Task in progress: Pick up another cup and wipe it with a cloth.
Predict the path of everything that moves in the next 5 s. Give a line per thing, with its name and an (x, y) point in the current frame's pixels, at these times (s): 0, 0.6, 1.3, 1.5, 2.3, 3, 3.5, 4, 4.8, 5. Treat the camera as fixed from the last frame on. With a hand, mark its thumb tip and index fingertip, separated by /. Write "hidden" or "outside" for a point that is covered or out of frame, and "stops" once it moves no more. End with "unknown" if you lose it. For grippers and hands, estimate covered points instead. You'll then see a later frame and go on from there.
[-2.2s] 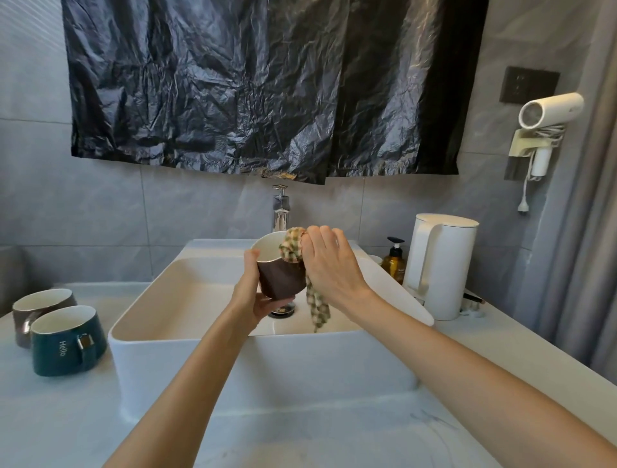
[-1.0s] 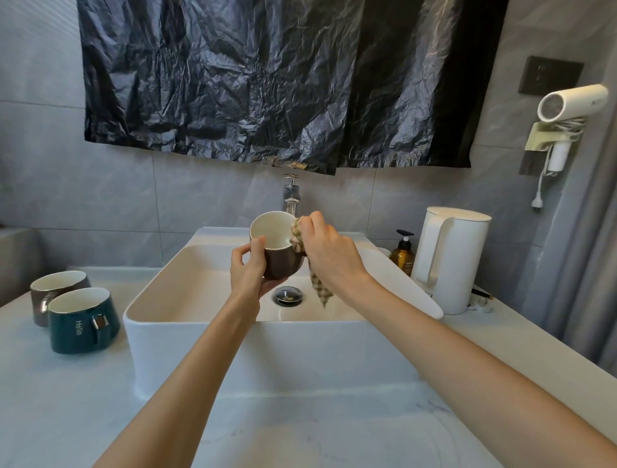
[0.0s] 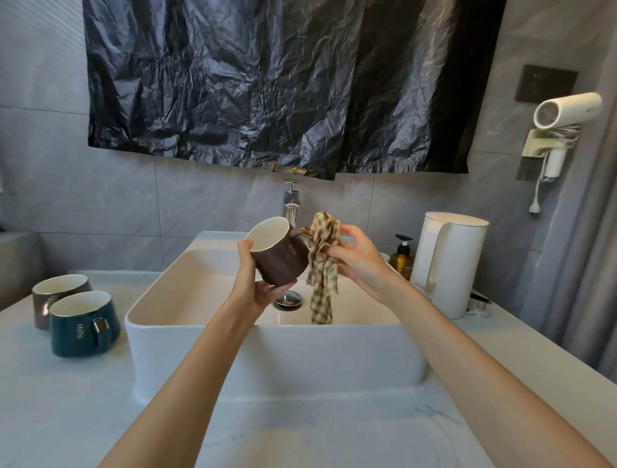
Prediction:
brown mug with white interior: (278, 251) (303, 266) (313, 258) (333, 243) (332, 230) (302, 229) (305, 236) (303, 244) (308, 257) (303, 253)
checkered cloth: (323, 262) (326, 288) (309, 301) (362, 240) (363, 232) (346, 238) (316, 235) (311, 241) (313, 261) (313, 246)
left hand: (255, 237)/(272, 245) (284, 244)/(295, 261) (268, 237)/(279, 254) (290, 250)/(298, 258) (334, 248)/(344, 262) (290, 244)/(299, 253) (292, 255)/(294, 264) (294, 263)/(296, 276) (294, 270)/(293, 280) (293, 268)/(292, 280)
right hand: (324, 249)/(326, 230) (307, 241)/(313, 236) (325, 247)/(320, 256) (339, 235)/(362, 232) (334, 227)/(365, 217) (363, 221)/(356, 209) (315, 249)/(303, 229) (303, 246)/(295, 231) (310, 267)/(303, 265) (306, 252)/(301, 238)

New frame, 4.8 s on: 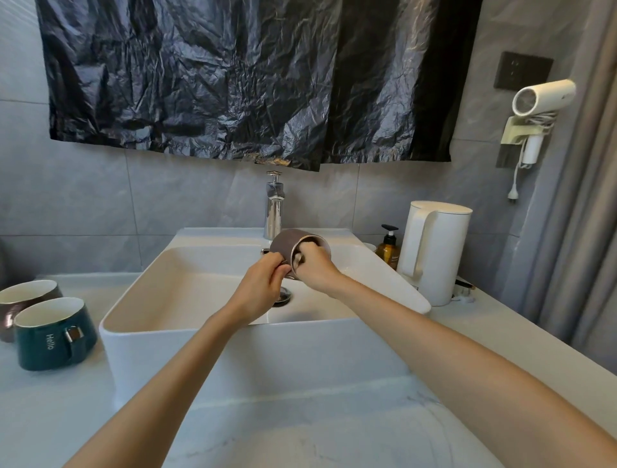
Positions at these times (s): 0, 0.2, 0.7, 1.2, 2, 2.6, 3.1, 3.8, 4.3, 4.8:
brown mug with white interior: (295, 252) (291, 247) (291, 251) (294, 254) (295, 255) (300, 258) (295, 254) (286, 254) (292, 265) (300, 281)
checkered cloth: (301, 255) (300, 239) (296, 249) (302, 246) (301, 246) (310, 252) (301, 268) (303, 257) (294, 256) (312, 258)
left hand: (282, 266)/(281, 275) (281, 263)/(280, 275) (281, 260)/(280, 271) (285, 267)/(294, 272) (282, 261)/(284, 270) (285, 265)/(282, 275) (281, 263)/(282, 271) (269, 255)/(272, 270) (276, 250)/(282, 268) (284, 251)/(293, 268)
right hand: (298, 262)/(290, 259) (293, 246)/(288, 232) (309, 251)/(306, 251) (308, 261)/(290, 247) (316, 262)/(301, 252) (314, 266)/(303, 247) (296, 270)/(289, 247) (312, 265)/(292, 248) (282, 261)/(283, 242) (290, 265)/(297, 265)

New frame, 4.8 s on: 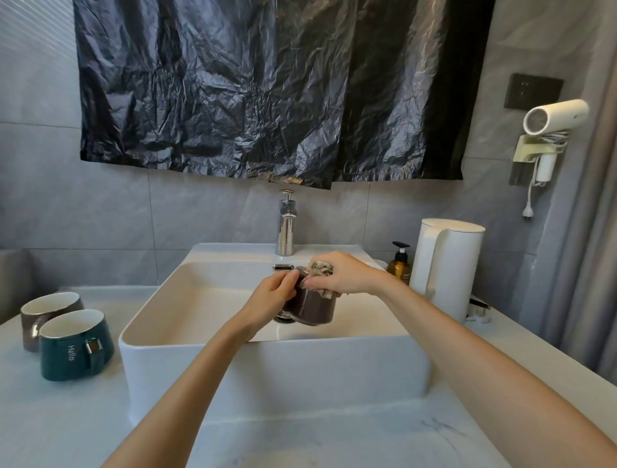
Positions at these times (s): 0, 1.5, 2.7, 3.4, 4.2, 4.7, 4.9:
brown mug with white interior: (311, 298) (277, 281) (281, 275) (289, 275) (298, 274) (309, 271) (320, 268)
checkered cloth: (323, 275) (270, 266) (291, 260) (303, 280) (332, 266) (333, 259) (344, 256)
left hand: (296, 268)/(305, 285) (250, 258)/(262, 271) (249, 258)/(249, 274) (257, 258)/(262, 269) (258, 258)/(257, 272) (260, 260)/(275, 266) (296, 298)/(294, 237)
right hand: (301, 282)/(308, 282) (291, 280)/(270, 255) (308, 269)/(288, 243) (321, 283)/(292, 259) (326, 281)/(314, 235) (309, 300)/(320, 239) (320, 294)/(331, 236)

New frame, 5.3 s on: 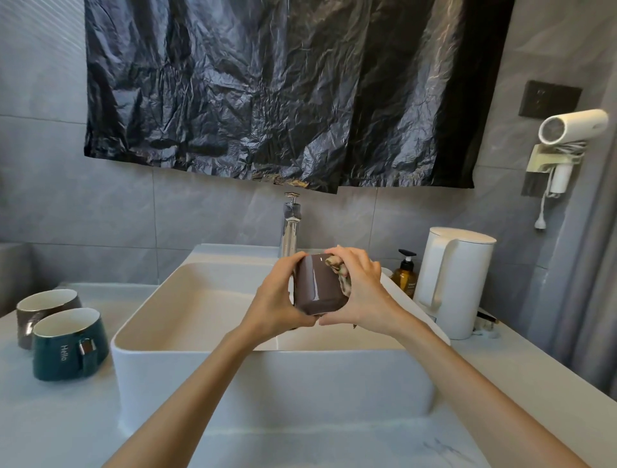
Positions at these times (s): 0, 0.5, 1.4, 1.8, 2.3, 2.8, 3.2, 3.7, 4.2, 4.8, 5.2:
brown mug with white interior: (318, 284) (308, 282) (302, 274) (306, 267) (312, 269) (313, 283) (300, 288) (305, 277) (306, 274) (299, 280) (304, 279)
checkered cloth: (340, 273) (324, 263) (324, 257) (330, 251) (334, 246) (320, 249) (306, 274) (326, 263) (330, 257) (312, 266) (332, 277)
left hand: (319, 318)/(308, 256) (312, 316)/(300, 258) (311, 310)/(290, 254) (314, 306)/(290, 250) (317, 309)/(298, 247) (329, 317)/(305, 254) (318, 316)/(301, 257) (324, 313)/(292, 253) (319, 314)/(291, 249) (320, 313)/(289, 253) (324, 313)/(293, 256)
right hand: (314, 317)/(324, 250) (320, 259)/(312, 245) (325, 262)/(309, 240) (331, 248)/(311, 231) (331, 238)/(320, 243) (306, 249)/(315, 257) (305, 285)/(296, 249) (324, 254)/(309, 232) (326, 244)/(312, 250) (309, 273)/(298, 252) (330, 261)/(310, 249)

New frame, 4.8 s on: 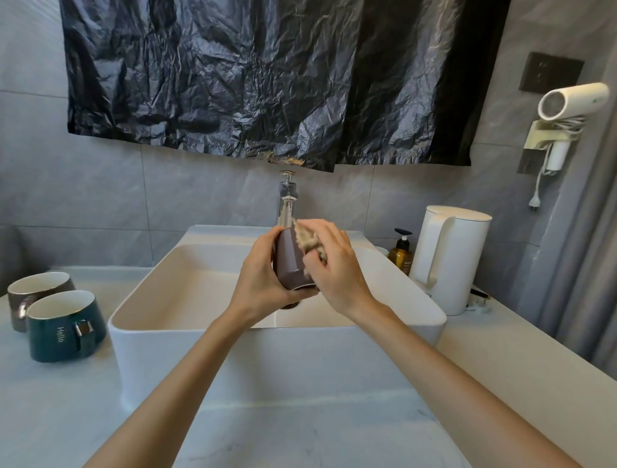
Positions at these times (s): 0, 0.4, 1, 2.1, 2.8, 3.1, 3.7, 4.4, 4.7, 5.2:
brown mug with white interior: (297, 259) (302, 257) (298, 253) (310, 266) (279, 263) (279, 260) (268, 251) (272, 256) (274, 256) (347, 258)
checkered cloth: (310, 243) (331, 255) (341, 260) (317, 222) (297, 246) (300, 243) (282, 274) (290, 261) (307, 283) (472, 319)
left hand: (319, 290)/(287, 231) (322, 290)/(291, 234) (319, 286)/(284, 227) (304, 224)/(312, 232) (267, 227)/(278, 238) (266, 227)/(271, 235) (238, 226)/(252, 236) (252, 229)/(259, 240) (254, 229)/(259, 242) (326, 218)/(335, 231)
right hand: (308, 250)/(296, 230) (328, 238)/(308, 226) (333, 252)/(327, 251) (310, 224)/(311, 214) (290, 247)/(288, 235) (304, 224)/(298, 227) (283, 260)/(287, 247) (299, 238)/(292, 216) (308, 262)/(300, 250) (470, 267)/(476, 269)

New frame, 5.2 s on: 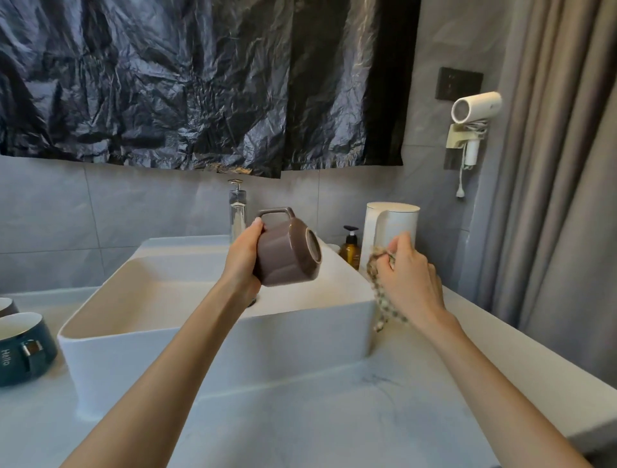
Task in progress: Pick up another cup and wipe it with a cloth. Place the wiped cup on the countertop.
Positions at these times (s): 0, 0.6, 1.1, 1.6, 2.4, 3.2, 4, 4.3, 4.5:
brown mug with white interior: (286, 252) (334, 290) (267, 336) (10, 347) outside outside outside stops
checkered cloth: (382, 288) (421, 369) (421, 369) (421, 369) hidden hidden hidden hidden hidden
left hand: (264, 218)/(274, 229) (321, 237)/(325, 254) (273, 264)/(277, 282) outside/(17, 308) outside outside outside outside outside
right hand: (386, 248)/(391, 250) (390, 286)/(386, 282) (278, 259)/(283, 286) (80, 272)/(80, 295) outside outside outside outside (16, 360)/(41, 336)

